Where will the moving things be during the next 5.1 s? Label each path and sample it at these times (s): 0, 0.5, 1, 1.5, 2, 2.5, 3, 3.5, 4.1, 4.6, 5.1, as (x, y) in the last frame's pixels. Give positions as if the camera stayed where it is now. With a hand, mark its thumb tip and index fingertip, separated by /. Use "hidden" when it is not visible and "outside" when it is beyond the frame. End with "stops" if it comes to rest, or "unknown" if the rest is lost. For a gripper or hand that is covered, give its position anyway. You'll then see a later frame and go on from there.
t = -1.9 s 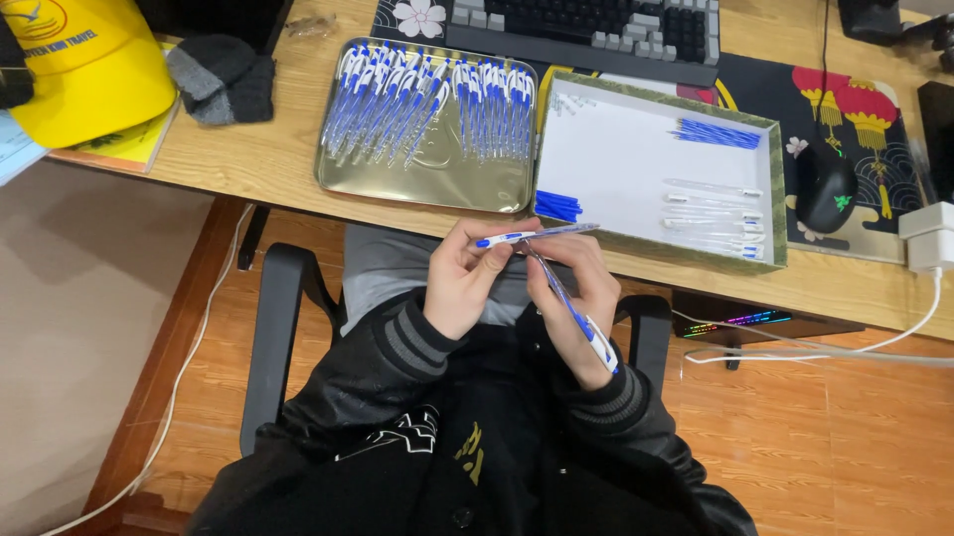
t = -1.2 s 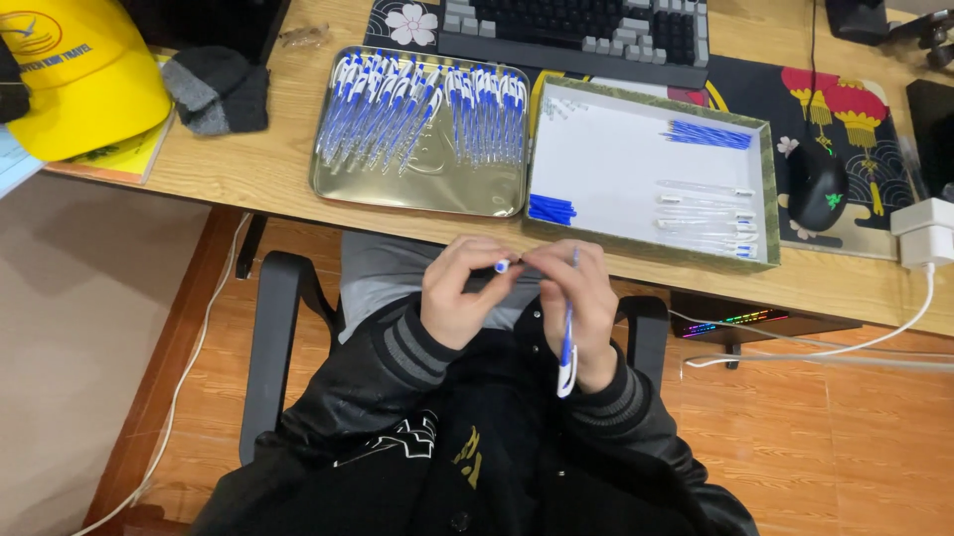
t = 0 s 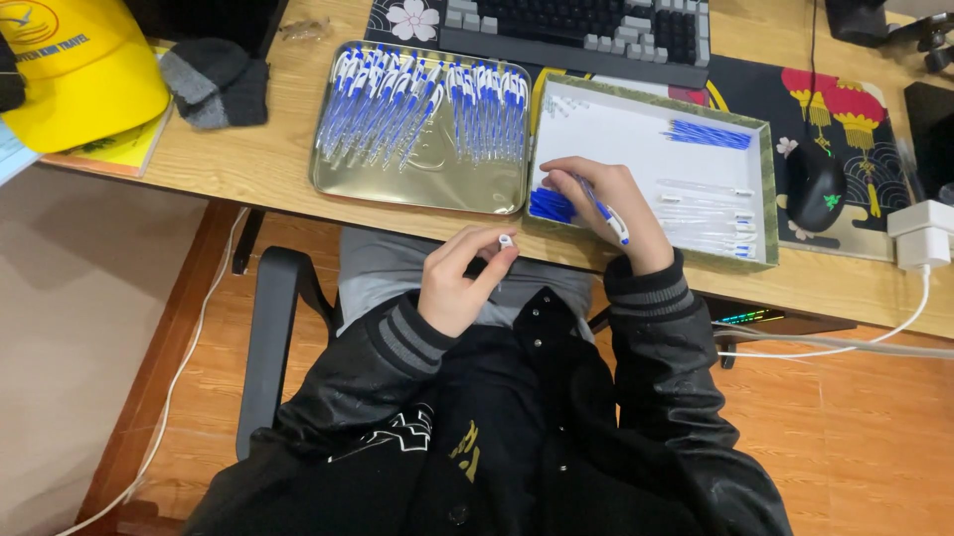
blue and white ballpoint pen: (599, 208) (617, 259) (579, 273) (731, 199) (651, 194) (619, 64) (559, 221) (717, 155) (725, 195) (733, 204) (657, 220)
clear pen barrel with white clip: (504, 241) (519, 300) (546, 203) (705, 99) (599, 152) (585, 71) (512, 171) (615, 176) (709, 181) (706, 189) hidden
blue ink refill: hidden hidden hidden (540, 205) (535, 196) (520, 179) (614, 160) (691, 145) (707, 153) stops
left hand: (512, 248)/(511, 223) (492, 234)/(498, 232) (502, 234)/(516, 238) (508, 245)/(519, 243) (502, 242)/(513, 241) (495, 232)/(505, 232) (479, 224)/(522, 220) (489, 231)/(536, 246) (500, 236)/(533, 256) (457, 204)/(483, 209) (405, 167)/(411, 156)
right hand: (553, 171)/(539, 166) (557, 209)/(538, 198) (519, 220)/(523, 215) (664, 105)/(654, 102) (563, 146)/(593, 175) (585, 87)/(590, 96) (516, 173)/(501, 161) (711, 144)/(714, 132) (709, 176)/(704, 176) (727, 185)/(708, 184) (619, 187)/(608, 173)

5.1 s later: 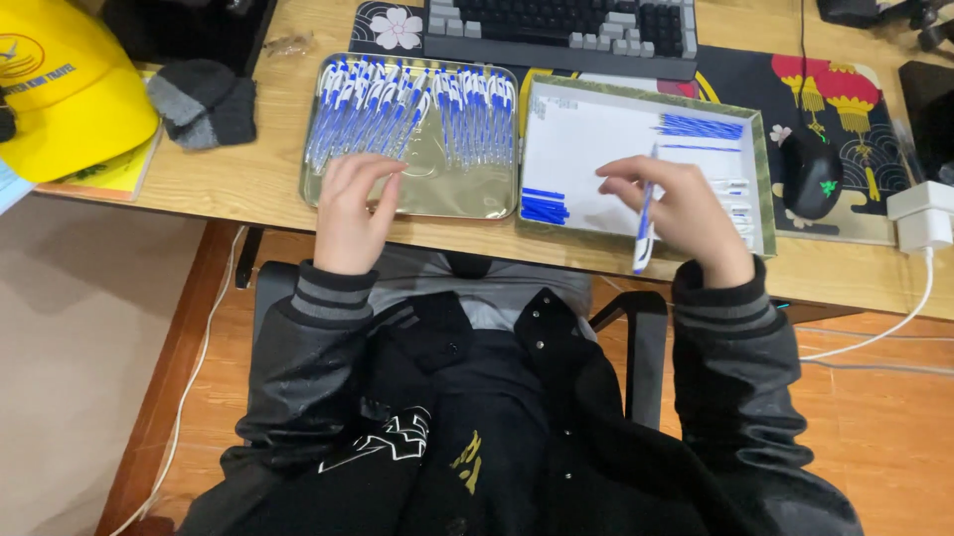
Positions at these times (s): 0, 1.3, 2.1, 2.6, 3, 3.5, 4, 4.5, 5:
blue and white ballpoint pen: (647, 216) (598, 243) (601, 333) (604, 443) (618, 300) (566, 306) (591, 303) (573, 301) (567, 297)
clear pen barrel with white clip: hidden hidden hidden (429, 126) (553, 253) (518, 251) (495, 241) (486, 240) (482, 241)
blue pen plunger: hidden hidden hidden (460, 93) (610, 239) (529, 237) (494, 226) (457, 234) (457, 240)
left hand: (393, 175)/(398, 164) (398, 157)/(378, 150) (405, 156)/(388, 158) (405, 163)/(398, 161) (522, 271)/(529, 250) (518, 271)/(514, 243) (489, 249)/(499, 225) (478, 243)/(478, 223) (479, 244)/(479, 227)
right hand: (608, 184)/(596, 171) (551, 201)/(534, 187) outside/(710, 534) (595, 445)/(530, 441) (574, 239)/(566, 231) (521, 256)/(515, 232) (556, 249)/(548, 222) (511, 256)/(515, 247) (505, 252)/(503, 244)

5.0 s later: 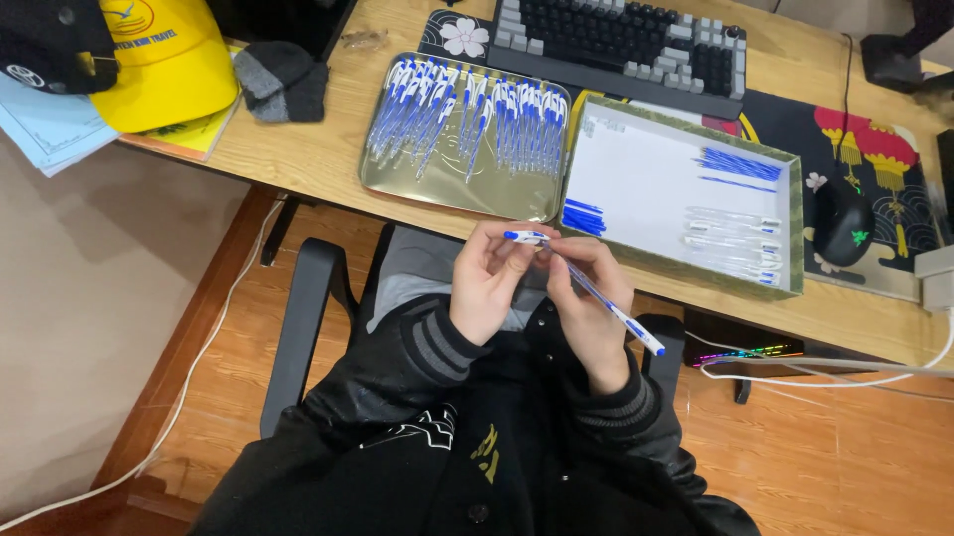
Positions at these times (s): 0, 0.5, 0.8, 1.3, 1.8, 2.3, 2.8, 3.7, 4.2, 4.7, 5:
blue and white ballpoint pen: (608, 302) (602, 312) (669, 310) (617, 240) (618, 241) (621, 233) (624, 229) (606, 271) (698, 233) (772, 230) (781, 212)
clear pen barrel with white clip: (534, 240) (558, 263) (566, 268) (557, 258) (554, 252) (545, 281) (545, 298) (564, 209) (671, 146) (737, 201) (741, 181)
blue pen plunger: (510, 235) (574, 259) (627, 264) (580, 209) (579, 202) hidden hidden hidden hidden hidden hidden
left hand: (531, 241)/(531, 227) (563, 272)/(562, 245) (570, 278)/(579, 256) (563, 267)/(571, 242) (556, 262)/(565, 233) (555, 263)/(565, 236) (553, 260)/(565, 246) (528, 237)/(544, 232) (531, 245)/(544, 244) stops
right hand: (553, 253)/(553, 245) (569, 258)/(563, 247) (640, 261)/(621, 256) (574, 218)/(575, 205) (568, 208)/(566, 201) (582, 201)/(574, 189) (585, 203)/(572, 189) (555, 224)/(558, 217) (644, 162)/(654, 166) (749, 204)/(745, 205) (756, 200)/(750, 194)

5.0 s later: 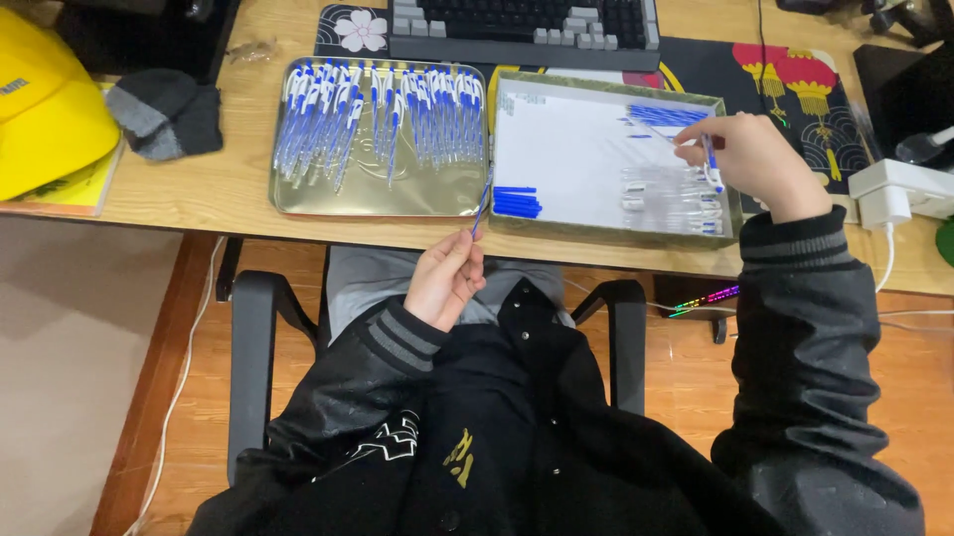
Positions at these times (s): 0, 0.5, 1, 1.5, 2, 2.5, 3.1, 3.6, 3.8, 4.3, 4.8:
blue and white ballpoint pen: (710, 161) (731, 205) (657, 218) (709, 205) (696, 201) (669, 225) (542, 110) (521, 224) (522, 250) (681, 146) (649, 138)
clear pen barrel with white clip: (666, 136) (678, 215) (672, 223) hidden hidden hidden hidden hidden hidden hidden hidden
blue ink refill: (483, 201) (493, 203) (492, 201) (493, 203) (495, 202) (497, 205) (492, 197) (453, 212) (457, 215) (658, 128) (645, 122)
right hand: (683, 152)/(677, 147) (715, 192)/(702, 202) (684, 204)/(687, 202) (671, 169)/(674, 180) (659, 176)/(655, 170) (610, 168)/(587, 162) (531, 118)/(534, 125) (454, 204)/(442, 202) (461, 216)/(451, 210) (704, 147)/(677, 140) (664, 131)/(661, 126)

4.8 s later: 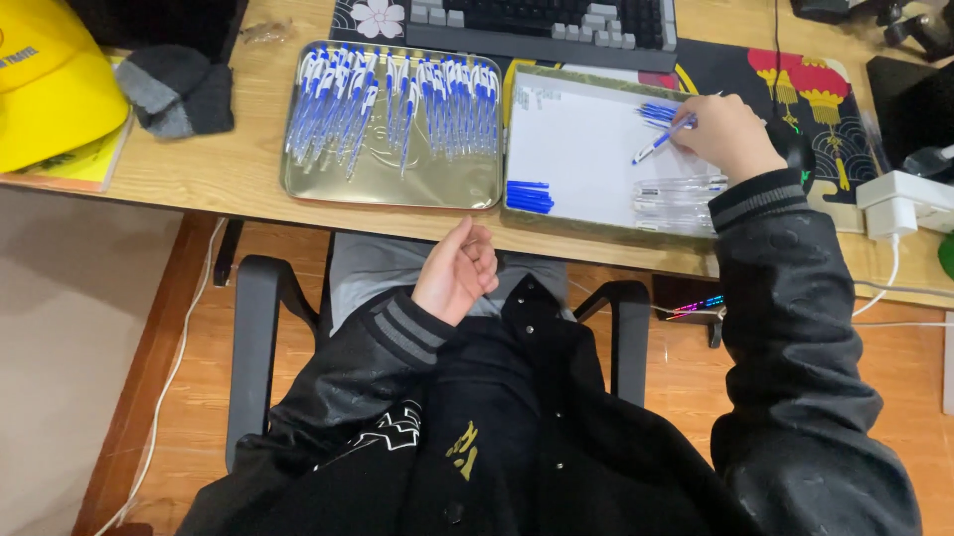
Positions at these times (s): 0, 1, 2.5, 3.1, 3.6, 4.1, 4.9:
blue and white ballpoint pen: (663, 138) (617, 168) (598, 304) (558, 300) (557, 299) (552, 298) (588, 220)
clear pen barrel with white clip: (407, 131) (407, 131) (508, 249) (492, 238) (489, 238) (509, 252) (515, 246)
blue pen plunger: hidden hidden (477, 227) (459, 223) (460, 228) (517, 251) (555, 181)
left hand: (469, 220)/(487, 239) (455, 191)/(465, 184) (502, 244)/(503, 222) (489, 238)/(487, 210) (489, 239)/(489, 217) (516, 258)/(508, 234) (519, 259)/(517, 236)
right hand: (680, 131)/(676, 127) (578, 139)/(571, 145) (565, 247)/(535, 218) (517, 255)/(516, 245) (512, 252)/(505, 246) (515, 253)/(511, 236) (549, 190)/(552, 182)

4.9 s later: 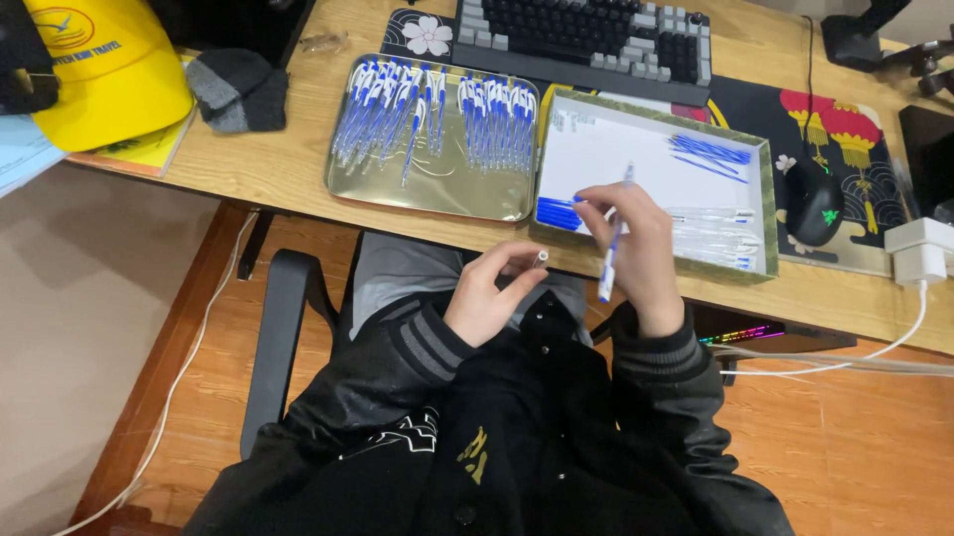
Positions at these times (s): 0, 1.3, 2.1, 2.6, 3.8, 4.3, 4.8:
blue and white ballpoint pen: (616, 238) (587, 300) (589, 261) (651, 229) (762, 265) (679, 242) (614, 123)
clear pen barrel with white clip: (541, 259) (531, 288) (558, 203) (629, 149) (708, 250) hidden hidden
blue ink refill: hidden hidden hidden (551, 226) (551, 207) (571, 225) (551, 201)
left hand: (543, 272)/(543, 249) (493, 231)/(505, 225) (527, 253)/(540, 254) (528, 255)/(534, 250) (525, 252)/(537, 247) (536, 261)/(545, 259) (523, 250)/(536, 248)
right hand: (579, 207)/(583, 200) (547, 268)/(541, 259) (545, 224)/(545, 216) (595, 175)/(602, 170) (735, 253)/(726, 251) (633, 209)/(622, 187) (587, 110)/(595, 122)

